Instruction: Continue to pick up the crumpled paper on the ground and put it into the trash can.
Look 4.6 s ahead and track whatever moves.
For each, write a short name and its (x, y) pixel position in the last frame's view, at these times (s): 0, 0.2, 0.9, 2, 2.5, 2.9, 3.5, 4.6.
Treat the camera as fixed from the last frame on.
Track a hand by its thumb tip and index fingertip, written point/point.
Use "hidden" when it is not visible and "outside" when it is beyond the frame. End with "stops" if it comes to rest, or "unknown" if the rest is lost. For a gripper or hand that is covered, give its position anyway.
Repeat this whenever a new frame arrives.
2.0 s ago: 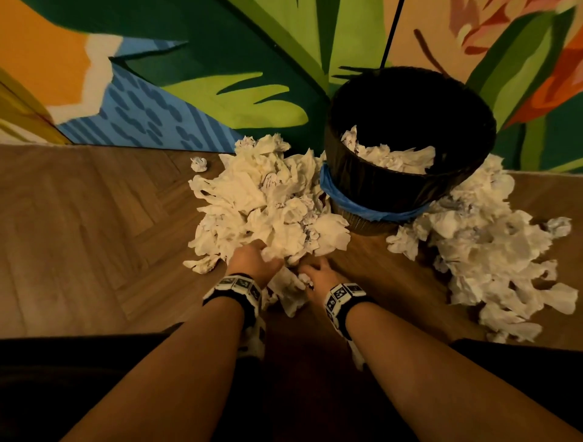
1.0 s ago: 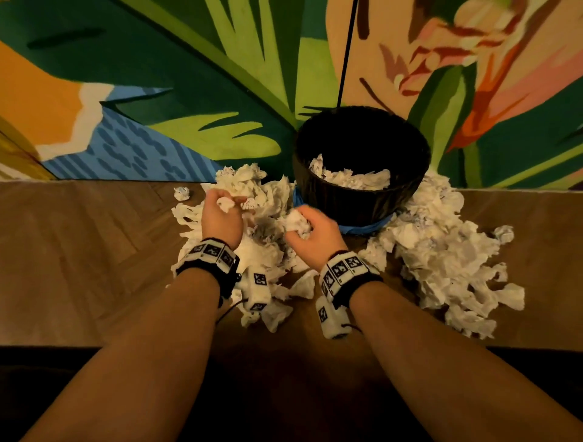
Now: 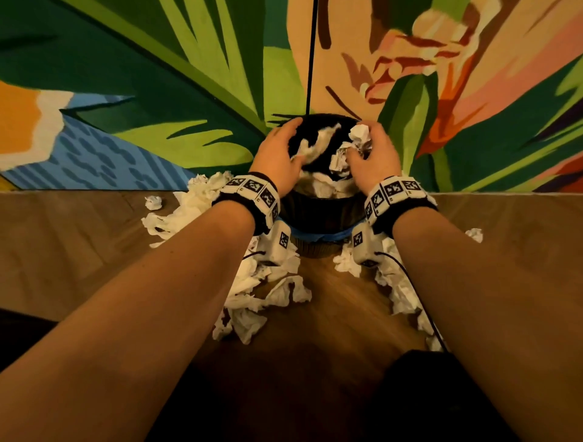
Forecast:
bunch of crumpled white tissues: hidden hidden hidden (224, 250) (217, 293) (223, 280) (234, 258) (313, 170)
bunch of crumpled white tissues: (289, 289) (289, 289) (289, 289) (290, 301) (266, 330) (268, 318) (272, 273) (333, 179)
left hand: (302, 155)/(298, 119) (283, 142)/(286, 121) (242, 264)/(244, 261) (233, 250)/(229, 248) (222, 293)/(219, 295) unknown
right hand: (352, 148)/(359, 125) (354, 146)/(361, 112) (262, 244)/(255, 248) (295, 286)/(300, 292) (271, 340)/(248, 328) (267, 322)/(263, 320) (274, 265)/(271, 265) (349, 151)/(351, 134)

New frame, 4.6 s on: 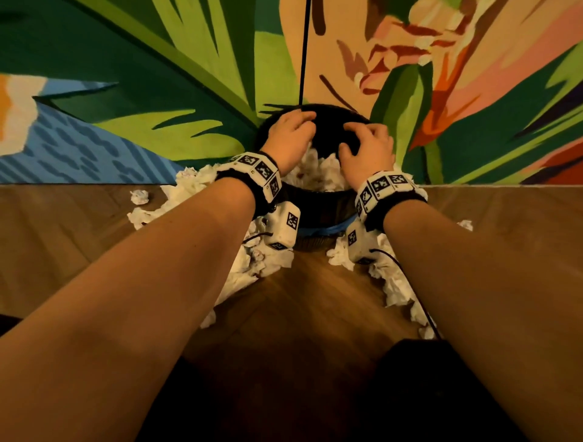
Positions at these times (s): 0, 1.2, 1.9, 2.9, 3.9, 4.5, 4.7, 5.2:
large crumpled white tissue: hidden (205, 262) (208, 271) (175, 254) (210, 249) (178, 232) (179, 211) (211, 130)
long crumpled white tissue: hidden (224, 287) (236, 289) (281, 281) (285, 275) (264, 264) (249, 230) (273, 120)
left hand: (308, 126)/(315, 115) (213, 260)/(215, 265) (206, 279)/(202, 280) (181, 254)/(181, 255) (226, 258)/(218, 260) (186, 233)/(188, 228) (201, 201)/(192, 207) (218, 108)/(218, 117)
right hand: (344, 143)/(346, 125) (244, 277)/(240, 281) (256, 280)/(249, 272) (291, 275)/(276, 266) (285, 249)/(281, 254) (264, 249)/(248, 253) (242, 219)/(237, 222) (274, 97)/(282, 113)

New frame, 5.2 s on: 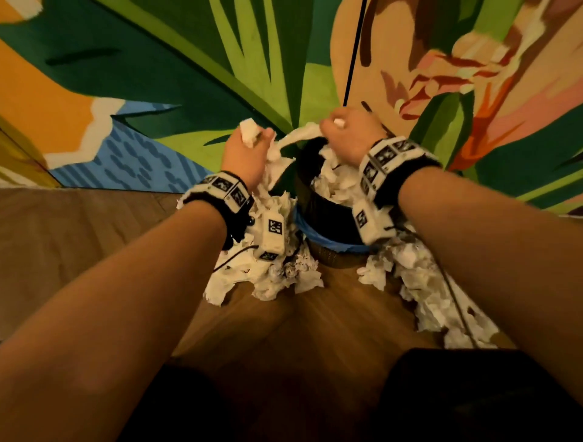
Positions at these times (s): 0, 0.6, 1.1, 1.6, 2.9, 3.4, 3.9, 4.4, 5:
large crumpled white tissue: (261, 149) (315, 142) (338, 159) (342, 176) hidden hidden hidden hidden hidden
long crumpled white tissue: (319, 141) (383, 143) (375, 168) (367, 170) hidden hidden hidden hidden hidden
crumpled paper ball: hidden hidden hidden hidden hidden (256, 270) (237, 264) (243, 257) (250, 247)
flat white tissue strip: hidden hidden hidden hidden (302, 282) (310, 278) (310, 263) (320, 281) (324, 286)
left hand: (270, 130)/(269, 137) (312, 144)/(320, 134) (327, 141)/(333, 145) (340, 180)/(337, 179) (261, 281)/(262, 283) (257, 263)/(252, 262) (237, 262)/(238, 254) (274, 282)/(278, 257) (268, 291)/(259, 272)
right hand: (322, 121)/(327, 135) (402, 145)/(388, 120) (378, 154)/(370, 149) (382, 168)/(376, 157) (307, 286)/(299, 279) (311, 281)/(306, 275) (310, 268)/(313, 269) (321, 282)/(324, 275) (315, 326)/(312, 317)

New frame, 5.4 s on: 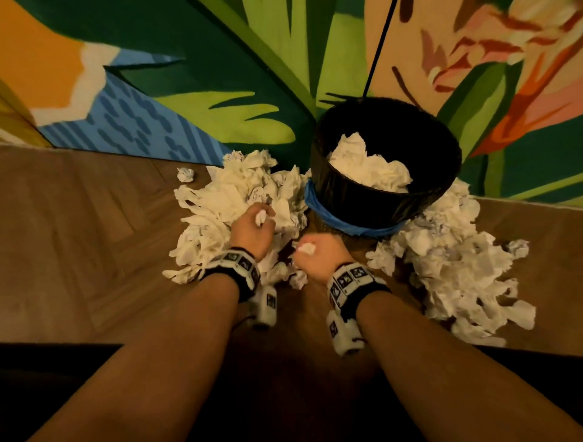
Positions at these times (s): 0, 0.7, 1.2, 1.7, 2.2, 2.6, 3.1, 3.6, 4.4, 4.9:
crumpled paper ball: (261, 217) (368, 138) (363, 154) (359, 170) (359, 170) (359, 170) (359, 170) (359, 170) hidden hidden
small crumpled paper wad: (306, 249) (409, 147) hidden hidden hidden hidden hidden hidden hidden hidden
flat white tissue strip: (328, 267) (328, 267) (328, 267) (328, 267) (328, 267) (328, 267) (328, 270) (337, 334) (294, 179) (402, 145)
small crumpled paper ball: (298, 280) (298, 280) (298, 280) (298, 280) (296, 285) hidden hidden hidden (316, 169) hidden
crumpled paper ball with writing: (298, 257) (298, 257) (298, 257) (298, 257) (298, 257) (298, 257) (301, 253) (308, 280) (261, 171) (355, 129)
left hand: (268, 220)/(274, 214) (369, 150)/(370, 97) (305, 140)/(311, 136) (285, 242)/(287, 235) (278, 285)/(281, 281) (287, 263)/(274, 267) (293, 279)/(308, 256) (300, 288)/(308, 270) (273, 175)/(272, 168) (356, 134)/(355, 118)
right hand: (293, 255)/(295, 255) (417, 160)/(402, 129) (369, 159)/(347, 147) (305, 236)/(291, 245) (298, 303)/(291, 280) (315, 297)/(309, 289) (341, 295)/(337, 289) (349, 314)/(341, 306) (302, 174)/(288, 167) (410, 143)/(405, 133)

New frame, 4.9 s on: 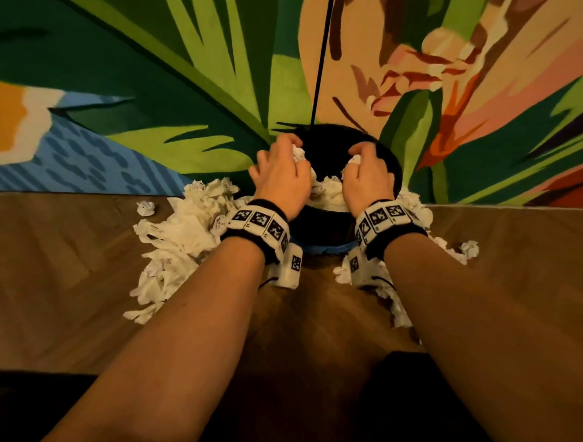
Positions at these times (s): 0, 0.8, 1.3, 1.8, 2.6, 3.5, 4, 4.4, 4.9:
twisted white tissue: (140, 314) (140, 314) (139, 296) (139, 279) (174, 306) (165, 305) (192, 307) (212, 308) (238, 278)
long white tissue: hidden hidden hidden (230, 289) (233, 296) (273, 290) (243, 324) (268, 311) (275, 285)
left hand: (301, 162)/(300, 147) (307, 183)/(307, 187) (199, 168)/(215, 174) (140, 283)/(141, 278) (180, 299)/(169, 305) (173, 295)/(170, 303) (193, 318)/(198, 311) (219, 305)/(219, 299) (250, 274)/(250, 277)
right hand: (353, 165)/(348, 156) (340, 176)/(339, 185) (248, 178)/(236, 160) (249, 288)/(242, 287) (241, 302)/(238, 300) (263, 289)/(264, 289) (245, 324)/(232, 305) (245, 297)/(251, 298) (283, 240)/(288, 256)

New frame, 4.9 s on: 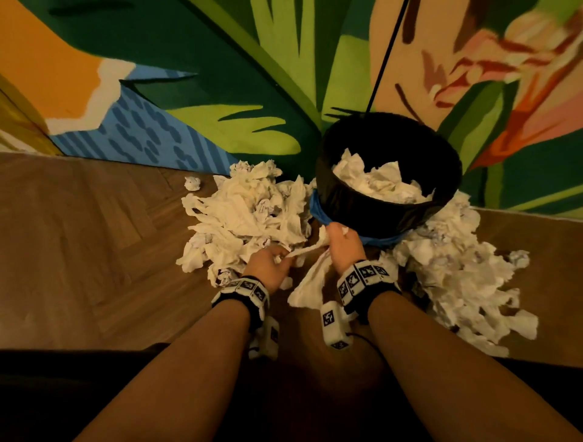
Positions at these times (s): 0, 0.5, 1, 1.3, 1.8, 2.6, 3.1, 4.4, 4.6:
twisted white tissue: (278, 259) (268, 167) (351, 148) hidden hidden hidden hidden hidden hidden
long white tissue: (315, 269) (333, 159) (388, 168) (388, 179) (393, 178) stops
small crumpled white tissue: hidden hidden hidden hidden hidden (277, 277) (277, 279) (313, 266) (307, 280)
crumpled white paper scrap: hidden hidden hidden hidden hidden hidden (266, 264) (256, 272) (266, 268)
left hand: (291, 255)/(290, 259) (273, 151)/(282, 160) (340, 147)/(358, 127) (374, 183)/(367, 178) (374, 176)/(351, 185) (263, 184)/(271, 185) (265, 271)/(272, 251) (244, 272)/(258, 262) (270, 271)/(276, 264)
right hand: (328, 226)/(331, 242) (329, 163)/(320, 147) (401, 155)/(385, 153) (400, 179)/(402, 189) (403, 172)/(405, 197) (278, 170)/(292, 194) (283, 297)/(271, 277) (310, 261)/(309, 260) (303, 285)/(296, 264)

